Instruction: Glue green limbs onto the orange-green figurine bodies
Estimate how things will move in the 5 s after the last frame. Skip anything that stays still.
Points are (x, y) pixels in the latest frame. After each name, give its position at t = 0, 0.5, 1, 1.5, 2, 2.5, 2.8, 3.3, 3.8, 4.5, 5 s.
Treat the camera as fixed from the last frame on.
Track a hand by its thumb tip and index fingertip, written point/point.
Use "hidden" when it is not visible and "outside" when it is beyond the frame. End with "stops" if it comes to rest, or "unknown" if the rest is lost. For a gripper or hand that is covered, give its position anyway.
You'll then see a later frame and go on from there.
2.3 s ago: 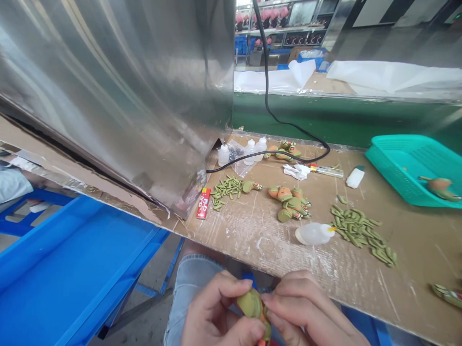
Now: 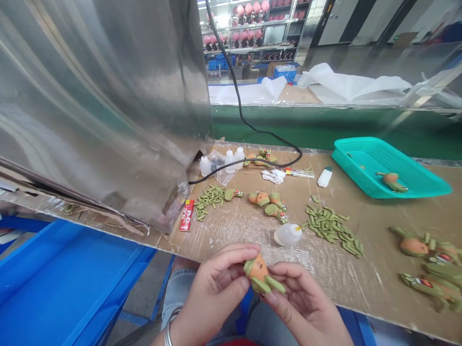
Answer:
clear glue bottle with yellow nozzle: (287, 235) (287, 235) (287, 235) (287, 235) (287, 235) (287, 235) (284, 234) (285, 259) (283, 256) (264, 228) (264, 228)
orange-green figurine: (258, 272) (261, 277) (266, 270) (400, 256) hidden hidden hidden hidden hidden hidden hidden
orange-green figurine body: (231, 194) (231, 194) (231, 194) (231, 194) (237, 194) (236, 217) (231, 234) (237, 249) (229, 271) (206, 262) hidden
left hand: (253, 278)/(257, 255) (258, 277)/(258, 256) (254, 267)/(260, 255) (232, 205)/(235, 194) (234, 200)/(239, 190) (232, 213)/(237, 215) (228, 240)/(240, 229) (226, 236)/(236, 236) (219, 246)/(232, 244) (212, 250)/(212, 243) unknown
right hand: (269, 290)/(271, 274) (276, 294)/(275, 267) (286, 283)/(275, 274) (409, 265)/(408, 256) unknown

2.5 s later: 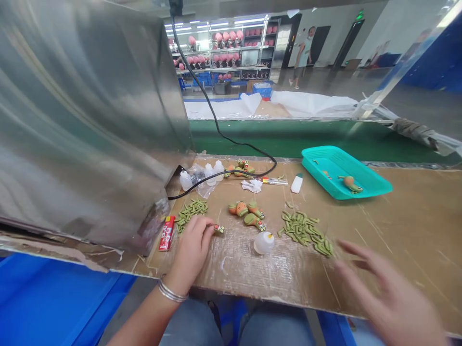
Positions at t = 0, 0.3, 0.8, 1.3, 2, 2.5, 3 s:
clear glue bottle with yellow nozzle: (264, 243) (261, 242) (259, 268) (257, 265) (242, 239) stops
clear lighter with yellow and red top: (274, 181) (274, 181) (274, 181) (274, 181) (274, 181) (270, 187) (258, 234)
orange-green figurine body: (217, 230) (212, 249) (216, 264) (206, 289) (184, 282) hidden hidden
left hand: (211, 227)/(217, 229) (208, 256)/(220, 242) (204, 251)/(214, 250) (197, 264)/(211, 259) (189, 269)/(191, 261) unknown
right hand: (339, 263)/(339, 246) (256, 249)/(259, 234) (254, 273)/(256, 252) (247, 275)/(251, 254) (290, 207)/(289, 201) (264, 185)/(267, 181) (258, 222)/(257, 236)

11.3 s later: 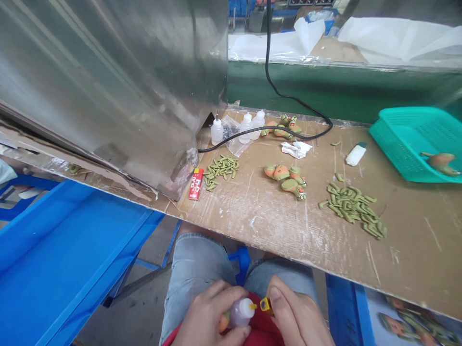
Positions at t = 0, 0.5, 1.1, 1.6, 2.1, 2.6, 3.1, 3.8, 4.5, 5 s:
clear glue bottle with yellow nozzle: (242, 311) (242, 312) (242, 311) (242, 311) (242, 311) (238, 254) (254, 206) stops
clear lighter with yellow and red top: (266, 307) (267, 307) (267, 306) (267, 307) (267, 305) (287, 290) (292, 290) (291, 312) (292, 293) (295, 287)
orange-green figurine body: (224, 322) (224, 321) (224, 321) (223, 321) (223, 322) (223, 266) (242, 216) (250, 298) (249, 281) (244, 215)
left hand: (242, 328)/(253, 300) (242, 327)/(252, 299) (242, 326)/(253, 300) (240, 328)/(253, 300) (242, 329)/(253, 301) (243, 262)/(246, 240) (256, 214)/(257, 194) (281, 310)/(289, 290) (276, 284)/(274, 279) (261, 216)/(260, 199)
right hand: (268, 289)/(272, 313) (269, 290)/(274, 314) (269, 290)/(274, 315) (269, 290)/(272, 314) (270, 289)/(274, 314) (284, 257)/(274, 289) (289, 257)/(280, 286) (289, 271)/(256, 261) (297, 261)/(261, 248) (303, 253)/(273, 278)

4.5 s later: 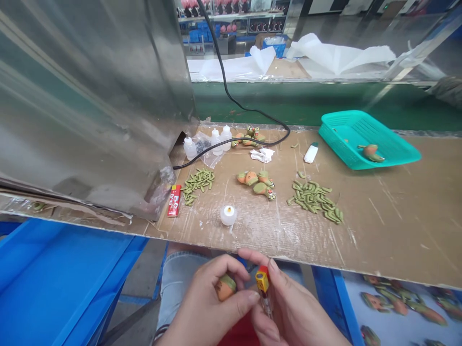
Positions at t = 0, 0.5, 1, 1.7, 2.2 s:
clear glue bottle with yellow nozzle: (228, 215) (230, 213) (229, 309) (232, 314) (232, 315)
clear lighter with yellow and red top: (265, 289) (266, 282) (254, 292) stops
orange-green figurine body: (225, 287) (220, 224) (213, 328) (216, 334) (215, 335)
left hand: (250, 284)/(248, 279) (235, 222)/(233, 206) (230, 334)/(237, 297) (232, 339)/(240, 301) (231, 340)/(240, 302)
right hand: (264, 258)/(238, 253) (270, 249)/(246, 279) (255, 273)/(252, 287) (257, 273)/(256, 292) (255, 275)/(255, 294)

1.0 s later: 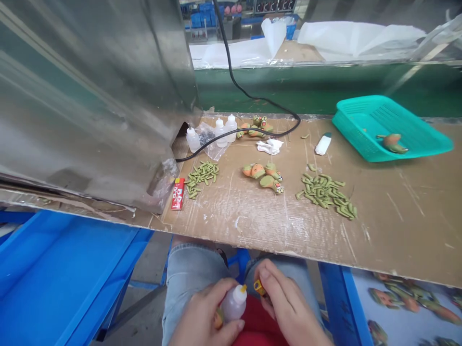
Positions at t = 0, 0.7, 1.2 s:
right hand: (261, 269)/(257, 282) (263, 270)/(261, 288) (261, 272)/(261, 290)

